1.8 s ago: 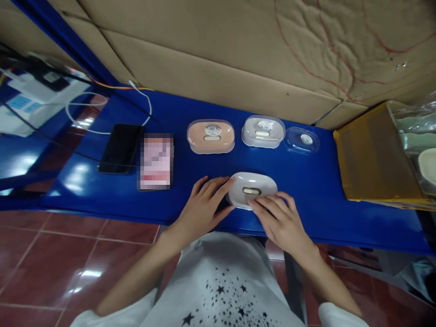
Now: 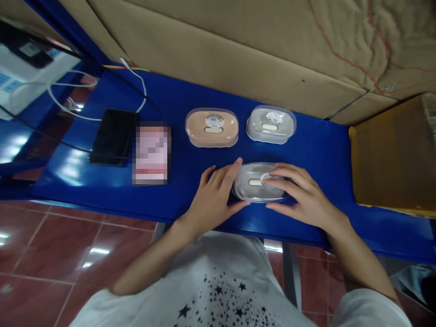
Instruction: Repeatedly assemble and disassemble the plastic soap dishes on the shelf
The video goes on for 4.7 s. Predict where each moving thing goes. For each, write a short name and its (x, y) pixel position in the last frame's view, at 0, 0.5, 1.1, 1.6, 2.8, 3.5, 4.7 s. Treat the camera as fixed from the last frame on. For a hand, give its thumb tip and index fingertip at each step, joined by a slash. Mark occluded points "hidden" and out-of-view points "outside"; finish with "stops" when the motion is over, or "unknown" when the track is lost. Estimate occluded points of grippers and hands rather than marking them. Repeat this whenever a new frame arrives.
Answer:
cream soap dish base: (257, 183) (254, 182) (255, 176) (270, 154) stops
white slotted soap dish tray: (258, 183) (256, 181) (256, 175) (270, 153) (275, 152) stops
clear soap dish lid: (260, 180) (257, 178) (256, 172) (271, 150) (277, 149) stops
peach slotted soap dish tray: (212, 129) (212, 129) (212, 129) (217, 122) (224, 144) (224, 162) (236, 153)
clear soap dish lid: (213, 124) (213, 124) (213, 124) (218, 116) (224, 139) (214, 116) (213, 106)
cream soap dish base: (213, 130) (213, 130) (213, 130) hidden (221, 147) (222, 166) (227, 187)
left hand: (250, 201)/(242, 159) (247, 198)/(245, 164) (236, 189)/(237, 159) (227, 150)/(232, 126) (229, 156)/(232, 128) (219, 134)/(219, 103) (229, 164)/(234, 161)
right hand: (269, 204)/(263, 183) (261, 201)/(256, 181) (262, 195)/(258, 175) (277, 170)/(277, 148) (247, 186)/(237, 173) (242, 190)/(233, 175) (250, 186)/(243, 175)

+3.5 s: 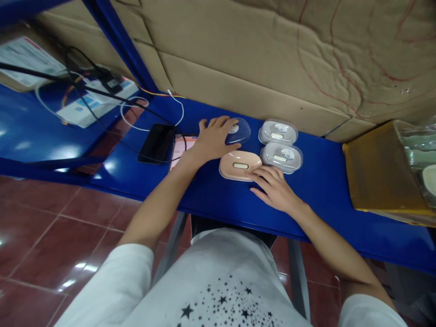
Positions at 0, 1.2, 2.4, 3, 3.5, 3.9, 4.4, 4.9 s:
cream soap dish base: (280, 159) (280, 159) (272, 171) (276, 180) (275, 190) stops
white slotted soap dish tray: (281, 158) (281, 158) (272, 170) (276, 179) (277, 188) stops
clear soap dish lid: (283, 155) (283, 155) (273, 166) (278, 156) (273, 155) stops
peach slotted soap dish tray: (240, 165) (250, 159) (232, 143) stops
cream soap dish base: (240, 167) (245, 182) (227, 171) stops
white slotted soap dish tray: (278, 134) (278, 134) (278, 134) (278, 134) (278, 134) (278, 134) (278, 134) (299, 143)
clear soap dish lid: (279, 130) (279, 130) (279, 130) (279, 130) (279, 130) (279, 130) (279, 130) (301, 140)
cream soap dish base: (277, 136) (277, 136) (277, 136) (277, 136) (277, 136) (277, 136) (277, 136) (298, 145)
left hand: (237, 145)/(238, 122) (245, 167)/(248, 165) (250, 170)/(254, 156) (261, 192)/(261, 189) (264, 201)/(267, 196) (268, 200)/(266, 198) (266, 208)/(268, 201) (266, 204)/(266, 198)
right hand: (253, 189)/(247, 176) (261, 185)/(256, 176) (273, 182)/(272, 162) (282, 166)/(278, 153) (275, 166)/(272, 154) (278, 169)/(273, 161) (283, 158)/(276, 148) (302, 158)/(301, 145)

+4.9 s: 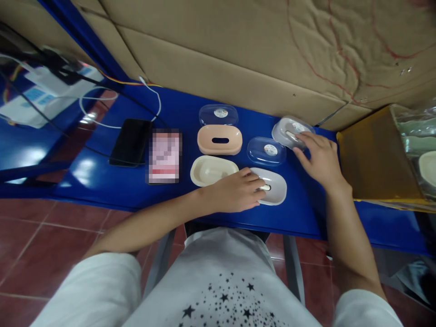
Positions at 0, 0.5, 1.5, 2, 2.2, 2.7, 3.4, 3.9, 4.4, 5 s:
white slotted soap dish tray: (268, 187) (268, 187) (270, 150) (263, 150) stops
clear soap dish lid: (266, 151) (262, 144) (258, 123) stops
white slotted soap dish tray: (292, 135) (314, 156) (306, 158) (303, 159) (303, 159) (303, 159) (303, 163) (302, 161) (303, 147) (305, 171)
clear soap dish lid: (294, 131) (315, 152) (311, 154) (308, 153) (314, 144) (297, 131) (301, 130) stops
cream soap dish base: (291, 137) (296, 144) (308, 160) (307, 160) (301, 188) stops
left hand: (258, 202)/(259, 196) (259, 203)/(259, 195) (268, 158)/(264, 157) (269, 174)/(264, 167) (263, 185)/(259, 180) (256, 195)/(255, 184) (242, 212)/(245, 194) (241, 209)/(245, 191) stops
right hand: (295, 150)/(294, 137) (269, 158)/(260, 151) (303, 179)/(310, 160) (312, 169)/(312, 151) (325, 155)/(318, 142) (304, 137)/(299, 134) (303, 177)/(302, 165) (296, 174)/(294, 161) (305, 163)/(301, 150) (305, 191)/(300, 176)

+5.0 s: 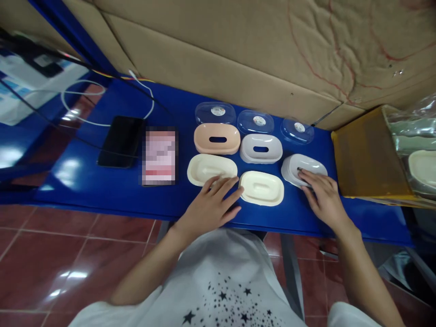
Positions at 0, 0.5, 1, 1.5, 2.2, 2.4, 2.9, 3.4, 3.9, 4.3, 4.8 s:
peach slotted soap dish tray: (217, 139) (217, 139) (217, 139) (217, 139) (212, 159) (212, 171) (212, 173) stops
clear soap dish lid: (216, 114) (216, 114) (216, 114) (216, 114) (216, 114) (216, 114) (216, 114) (216, 114) (213, 114) (219, 129) (218, 161)
cream soap dish base: (212, 170) (212, 170) (212, 170) (212, 178) (208, 182) (210, 186) (211, 175) stops
white slotted soap dish tray: (303, 170) (303, 152) stops
left hand: (239, 206)/(243, 191) (238, 205)/(243, 191) (233, 198)/(240, 187) (222, 199)/(227, 188) (205, 190)/(206, 178) (206, 190)/(209, 177) (206, 192)/(211, 183) (206, 193)/(211, 187) (217, 200)/(214, 186) (216, 199)/(214, 185) (207, 199)/(202, 183)
right hand: (303, 189)/(297, 175) (305, 165)/(300, 155) (301, 166)/(296, 163) (260, 190)/(251, 187) (229, 170)/(218, 171) (225, 184)/(217, 185) (222, 190)/(214, 188) (220, 194)/(214, 191) (220, 122)/(211, 102) (222, 145)/(210, 125) (224, 179)/(215, 162)

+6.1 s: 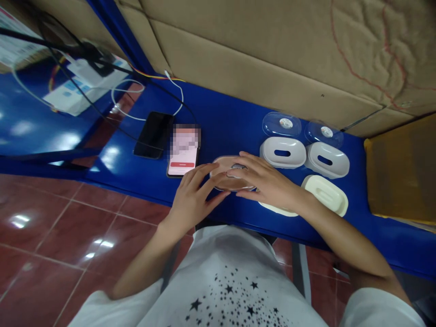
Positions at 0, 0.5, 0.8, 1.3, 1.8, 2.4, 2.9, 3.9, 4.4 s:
cream soap dish base: (279, 208) (279, 208) (278, 195) (283, 193) (275, 185) stops
white slotted soap dish tray: (283, 153) (283, 153) (283, 153) (283, 153) (289, 161) (273, 182) (274, 183) stops
clear soap dish lid: (282, 124) (282, 124) (282, 124) (282, 124) (282, 124) (282, 124) (282, 124) (277, 182) (277, 182)
peach slotted soap dish tray: (234, 174) (237, 173) (237, 170) (223, 153) stops
clear soap dish lid: (234, 171) (238, 170) (238, 166) (224, 149) stops
left hand: (225, 189)/(226, 174) (230, 191)/(236, 171) (234, 183)/(241, 164) (267, 203)/(270, 196) (262, 197)/(262, 187) (260, 196)/(265, 186) (261, 197)/(266, 189) (260, 197)/(269, 178) (260, 195)/(267, 178)
right hand: (239, 191)/(224, 175) (283, 199)/(275, 182) (288, 216)/(286, 193) (303, 180)/(298, 162) (300, 180)/(295, 172) (284, 204)/(277, 199) (294, 148)/(287, 132) (288, 206)/(289, 186) (282, 201)/(283, 182)

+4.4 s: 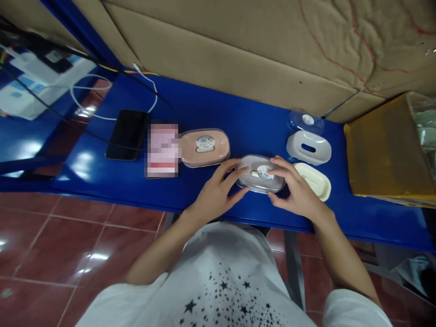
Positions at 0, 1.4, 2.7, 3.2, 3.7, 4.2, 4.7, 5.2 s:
cream soap dish base: (258, 174) (262, 156) (261, 120) stops
white slotted soap dish tray: (260, 175) (264, 155) (262, 119) stops
clear soap dish lid: (262, 173) (265, 152) (264, 114) stops
peach slotted soap dish tray: (204, 148) (205, 145) (219, 108) stops
clear soap dish lid: (205, 144) (206, 139) (219, 101) stops
white slotted soap dish tray: (309, 148) (309, 148) (309, 148) (309, 145) (269, 175) (265, 179) (262, 176) (263, 176)
clear soap dish lid: (306, 122) (306, 122) (306, 122) (306, 122) (306, 122) (306, 122) (300, 145) (264, 170)
cream soap dish base: (313, 181) (313, 181) (293, 180) (270, 177) (270, 179) (265, 181) (263, 175) (263, 176)
left hand: (246, 188)/(250, 170) (222, 163)/(226, 150) (245, 192)/(256, 175) (251, 196)/(253, 186) (250, 192)/(254, 172) (247, 192)/(251, 184) (243, 188)/(248, 179) (244, 187)/(248, 165)
right hand: (269, 192)/(267, 172) (272, 171)/(271, 150) (278, 193)/(276, 181) (304, 161)/(302, 146) (276, 195)/(258, 182) (272, 198)/(258, 185) (294, 156)/(302, 136) (267, 189)/(263, 164)

